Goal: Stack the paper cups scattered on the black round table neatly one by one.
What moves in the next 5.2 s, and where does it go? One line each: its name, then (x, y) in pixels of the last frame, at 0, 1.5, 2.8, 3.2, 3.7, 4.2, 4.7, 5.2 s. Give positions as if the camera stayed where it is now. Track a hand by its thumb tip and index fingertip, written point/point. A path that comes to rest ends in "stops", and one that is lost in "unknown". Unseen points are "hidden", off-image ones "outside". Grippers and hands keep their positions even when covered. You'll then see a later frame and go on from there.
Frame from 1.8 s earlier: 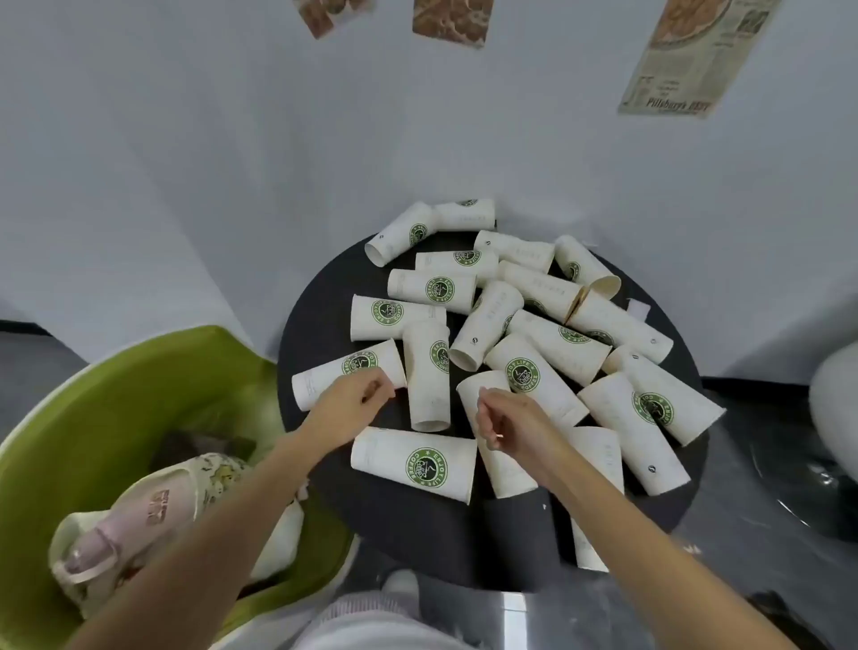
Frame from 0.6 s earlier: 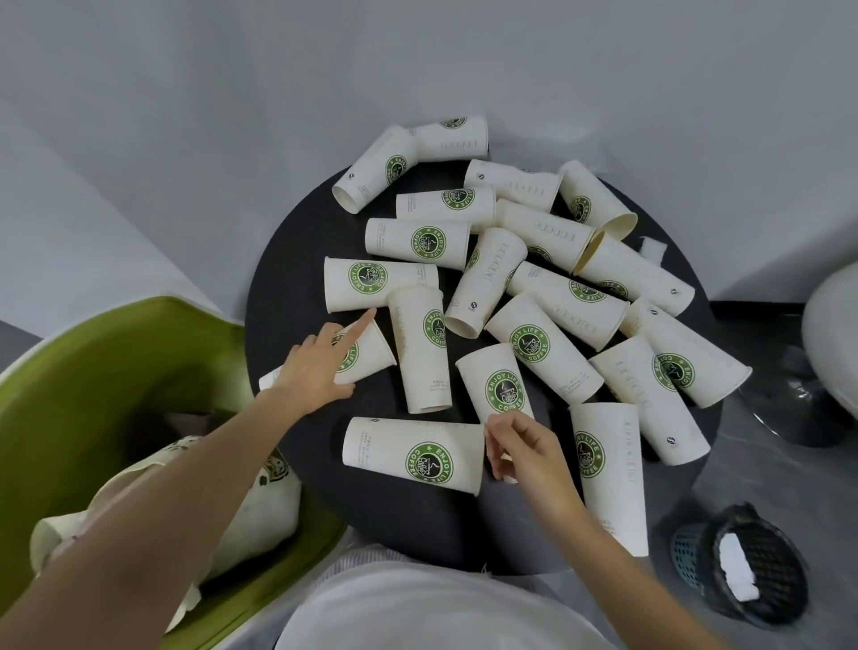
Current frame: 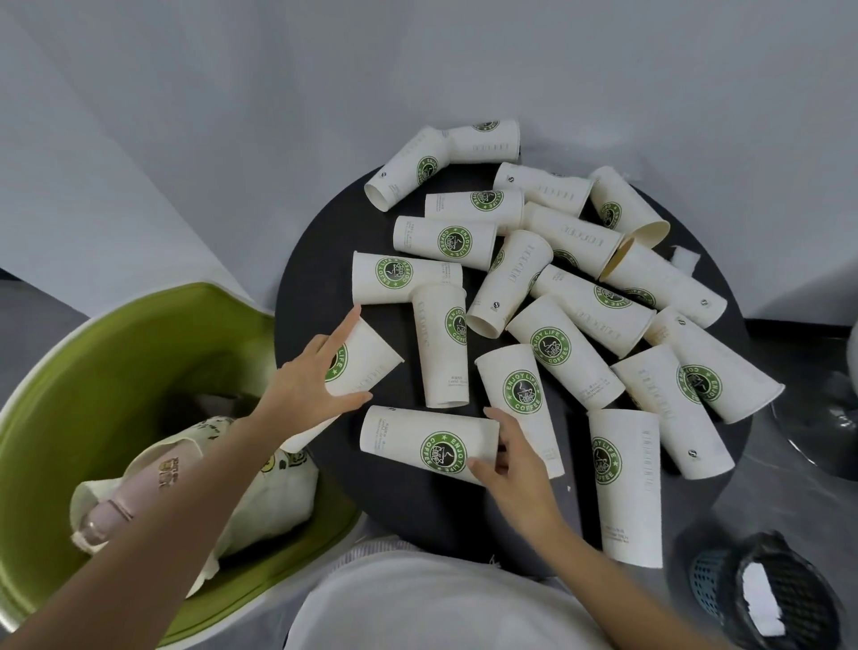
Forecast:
white paper cup with green logo: (335, 378) (411, 421) (418, 413) (403, 414) (401, 419) (425, 433) (424, 430) (405, 411)
white paper cup with green logo: (430, 444) (465, 366) hidden hidden hidden hidden hidden hidden
white paper cup with green logo: (520, 409) (520, 409) (521, 418) (530, 413) (537, 330) (481, 366) (466, 353) hidden
left hand: (369, 389)/(347, 304) (450, 433)/(440, 332) (454, 405)/(417, 324) (439, 410)/(408, 326) (437, 434)/(427, 335) (467, 431)/(444, 339) (472, 416)/(439, 335) (442, 404)/(405, 320)
right hand: (470, 464)/(481, 413) (487, 369)/(473, 333) (496, 357)/(483, 353) (529, 340)/(505, 340) (612, 282)/(591, 262) (512, 338)/(491, 324) (481, 351)/(462, 330) (474, 309)/(453, 301)

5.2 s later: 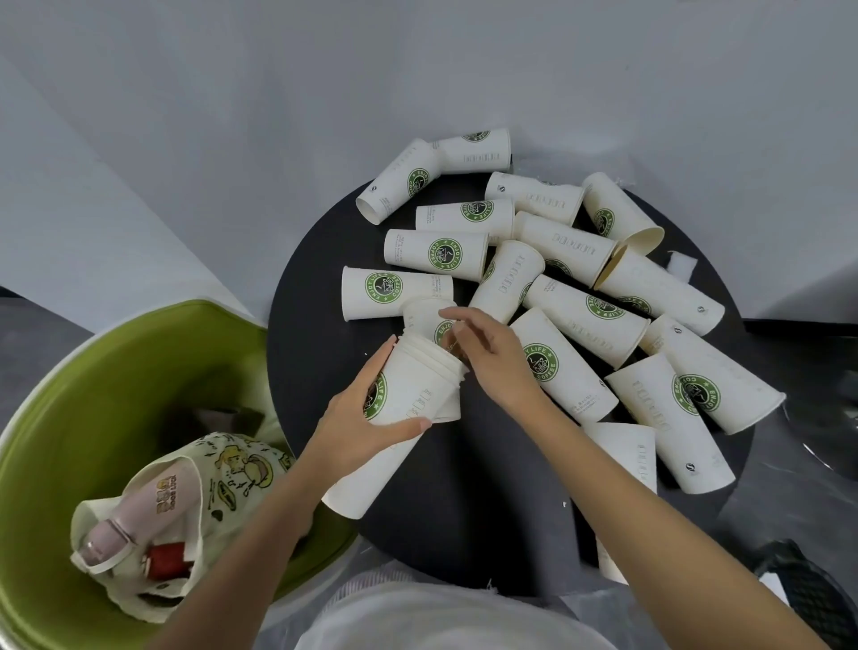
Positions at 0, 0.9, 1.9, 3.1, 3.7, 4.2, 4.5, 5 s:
white paper cup with green logo: (389, 432) (357, 397) (347, 440) (375, 456) (346, 448) (318, 432) (312, 431) (317, 438)
white paper cup with green logo: (429, 328) (434, 363) (471, 315) (418, 369) hidden hidden hidden hidden
white paper cup with green logo: (395, 293) (395, 293) (395, 293) (395, 293) (395, 293) (392, 311) (393, 312) (365, 283)
left hand: (428, 423)/(391, 337) (384, 385)/(347, 318) (378, 434)/(349, 351) (416, 435)/(386, 353) (384, 422)/(344, 348) (348, 409)/(308, 342) (344, 407)/(303, 342) (350, 417)/(312, 345)
right hand: (459, 325)/(438, 318) (423, 306)/(406, 305) (512, 262)/(488, 251) (429, 361)/(409, 345) (396, 325)/(377, 312) (349, 335)/(331, 292) (351, 347)/(334, 302) (357, 314)/(359, 259)

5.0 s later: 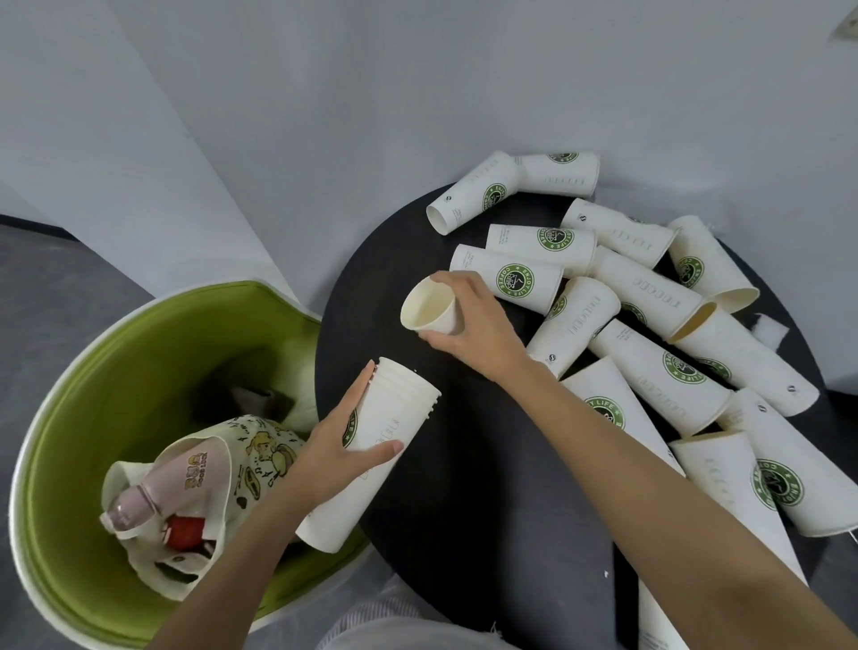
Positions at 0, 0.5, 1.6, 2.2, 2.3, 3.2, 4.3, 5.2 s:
white paper cup with green logo: (365, 461) (403, 471) (444, 476) (457, 489) (461, 488) (470, 471) (462, 491) (465, 494)
white paper cup with green logo: (442, 311) (525, 328) (507, 381) (527, 400) hidden hidden hidden hidden
white paper cup with green logo: (618, 417) (618, 417) (618, 417) (618, 417) (618, 417) (618, 413) (598, 383) (559, 404)
left hand: (401, 444)/(372, 361) (443, 466)/(425, 370) (490, 466)/(472, 370) (520, 485)/(508, 379) (522, 483)/(510, 378) (522, 461)/(504, 369) (514, 495)/(504, 388) (525, 482)/(520, 380)
right hand: (422, 336)/(433, 279) (543, 288)/(581, 250) (538, 390)/(523, 358) (548, 410)/(536, 388) (571, 400)/(561, 377) (572, 404)/(598, 350) (610, 354)/(665, 328) (587, 429)/(579, 394)

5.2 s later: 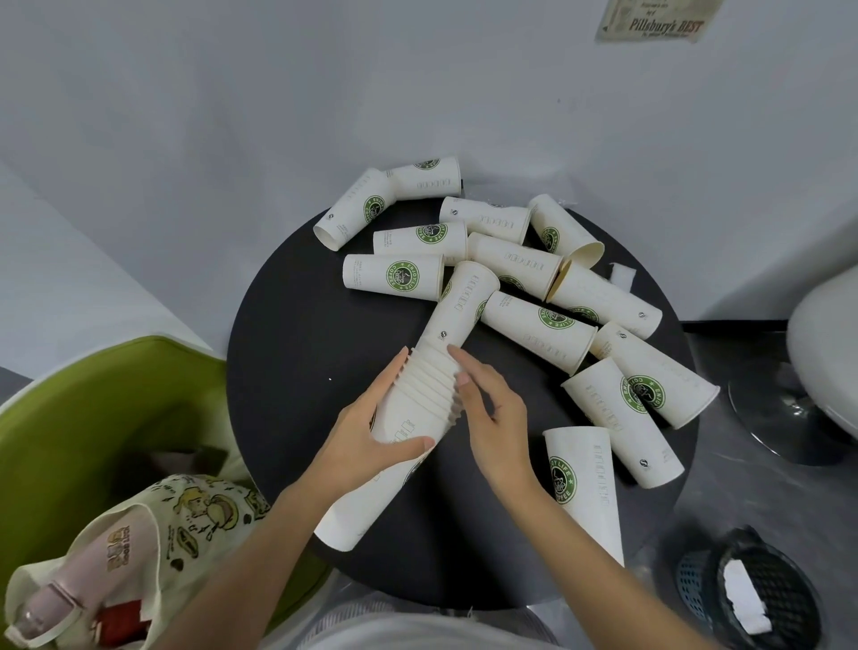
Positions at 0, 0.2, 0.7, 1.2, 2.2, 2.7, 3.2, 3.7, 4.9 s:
white paper cup with green logo: (377, 466) (377, 470) (404, 468) (422, 468) (375, 475) (388, 482) (394, 477) (410, 465) (439, 466)
white paper cup with green logo: (585, 493) (585, 493) (585, 493) (588, 507) (538, 374) (477, 388) (468, 377) (480, 366) hidden
left hand: (429, 441)/(406, 353) (437, 444)/(414, 356) (467, 451)/(446, 353) (483, 458)/(468, 360) (429, 467)/(427, 369) (448, 467)/(439, 367) (452, 454)/(435, 368) (473, 447)/(456, 349) (496, 443)/(477, 352)
right hand: (463, 377)/(449, 349) (462, 380)/(446, 356) (517, 388)/(509, 371) (551, 429)/(547, 418) (601, 327)/(589, 310) (497, 368)/(484, 352) (479, 379)/(466, 363) (489, 367)/(475, 353) (562, 400)/(595, 362)

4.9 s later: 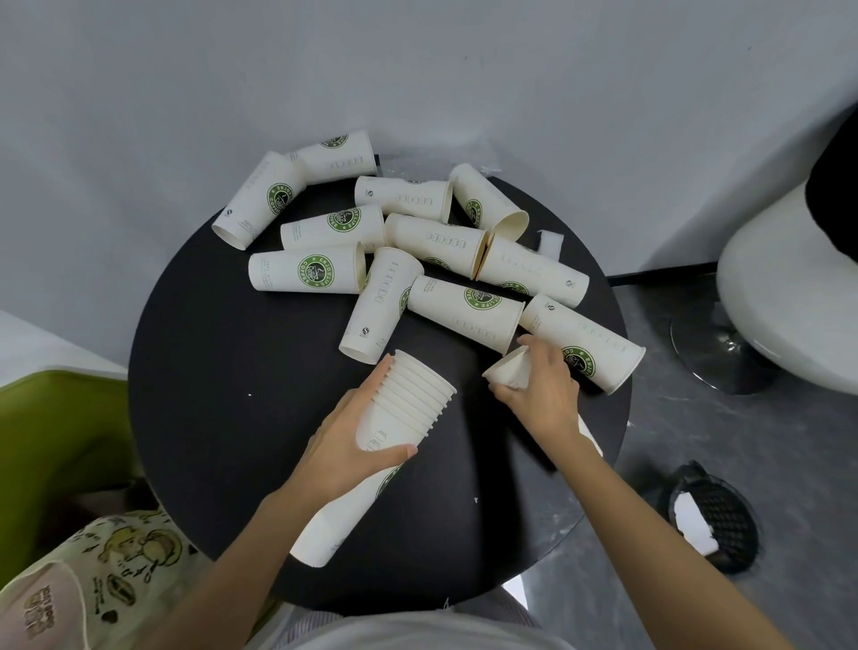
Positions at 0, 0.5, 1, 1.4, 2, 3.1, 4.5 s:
white paper cup with green logo: (357, 482) (314, 501) (300, 518) (300, 508) (305, 506) (331, 466) (282, 506)
white paper cup with green logo: (543, 399) (465, 367) (382, 371) (366, 393) (326, 394) hidden hidden
white paper cup with green logo: (465, 314) (465, 314) (465, 314) (465, 314) (465, 314) (462, 312) (411, 349)
left hand: (417, 447)/(389, 352) (381, 474)/(355, 371) (368, 490)/(343, 384) (365, 481)/(338, 374) (370, 466)/(338, 365) (397, 426)/(369, 332) (355, 464)/(331, 363)
right hand: (492, 384)/(523, 340) (453, 324)/(500, 279) (405, 330)/(448, 295) (387, 365)/(425, 333) (390, 376)/(374, 352) (511, 327)/(528, 306) (475, 320)/(466, 295)

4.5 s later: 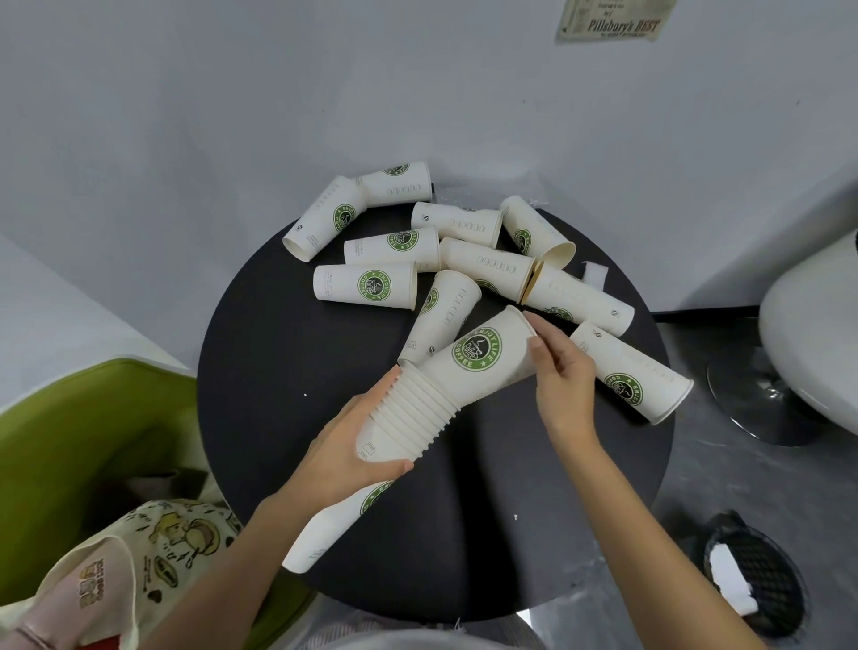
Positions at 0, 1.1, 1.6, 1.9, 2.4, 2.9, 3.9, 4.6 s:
white paper cup with green logo: (346, 496) (355, 501) (347, 475) (335, 459) (327, 443) (323, 445) (330, 450) (328, 435)
white paper cup with green logo: (476, 359) (437, 372) hidden hidden hidden hidden hidden hidden
white paper cup with green logo: (440, 316) (440, 316) (440, 316) (440, 316) (438, 316) (457, 313) (406, 325) (392, 320)
left hand: (413, 464)/(397, 368) (429, 463)/(411, 363) (419, 428)/(398, 336) (401, 414)/(378, 329) (391, 402)/(370, 324) (388, 403)/(367, 326) (396, 409)/(374, 325) (397, 393)/(371, 309)
right hand: (532, 339)/(525, 315) (451, 377)/(435, 357) (447, 336)/(432, 325) (470, 302)/(455, 291) (460, 274)/(454, 262) (494, 265)/(477, 255) (423, 317)/(409, 301) (404, 320)/(389, 304)

